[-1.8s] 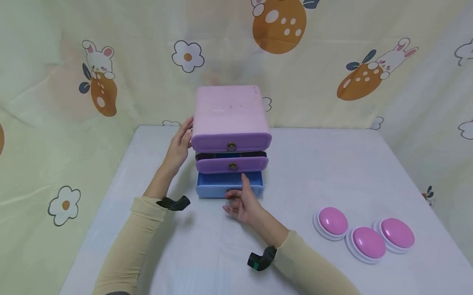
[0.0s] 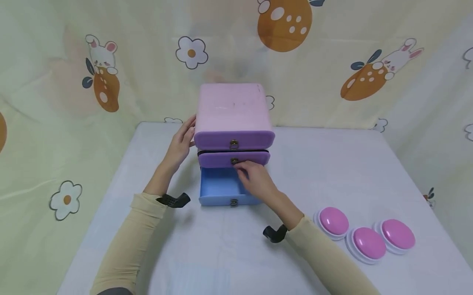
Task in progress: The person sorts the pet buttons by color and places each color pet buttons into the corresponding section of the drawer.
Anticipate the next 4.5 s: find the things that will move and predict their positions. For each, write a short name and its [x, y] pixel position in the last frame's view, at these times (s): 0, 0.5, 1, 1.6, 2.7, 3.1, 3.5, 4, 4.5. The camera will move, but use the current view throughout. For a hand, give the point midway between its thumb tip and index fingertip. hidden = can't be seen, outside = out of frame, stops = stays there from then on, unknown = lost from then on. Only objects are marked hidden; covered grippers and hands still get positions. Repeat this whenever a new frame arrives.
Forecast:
pink pet button: [333, 223] [333, 223] [333, 223] [327, 220] [240, 177] [224, 176] [223, 178] [222, 179] [215, 166]
right hand: [244, 169] [245, 164] [292, 173] [324, 219] [247, 175] [231, 173] [234, 174] [239, 193] [232, 176]

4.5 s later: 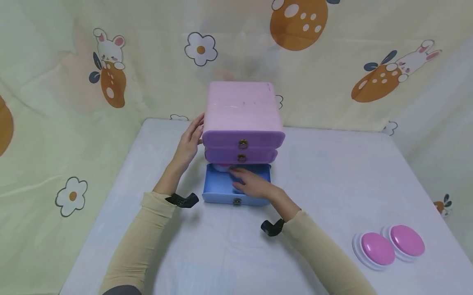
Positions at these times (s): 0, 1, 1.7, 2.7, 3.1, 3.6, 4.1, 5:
pink pet button: [375, 250] [375, 250] [371, 245] [254, 178] [249, 180] [254, 180] [252, 175] [250, 169]
right hand: [239, 176] [361, 231] [365, 239] [257, 176] [253, 177] [257, 178] [260, 169] [266, 175]

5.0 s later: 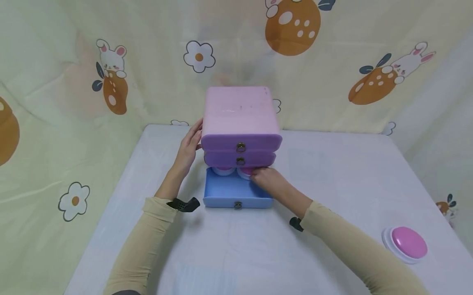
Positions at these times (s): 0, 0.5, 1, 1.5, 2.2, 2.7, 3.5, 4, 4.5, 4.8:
blue drawer: [237, 191] [237, 191] [237, 191] [237, 191] [237, 191] [237, 191] [237, 191] [240, 185] [237, 172] [237, 171]
pink pet button: [406, 244] [406, 244] [406, 244] [398, 239] [265, 180] [232, 182] [237, 180] [237, 180] hidden hidden
right hand: [264, 177] [266, 177] [377, 213] [394, 224] [271, 177] [238, 178] unknown

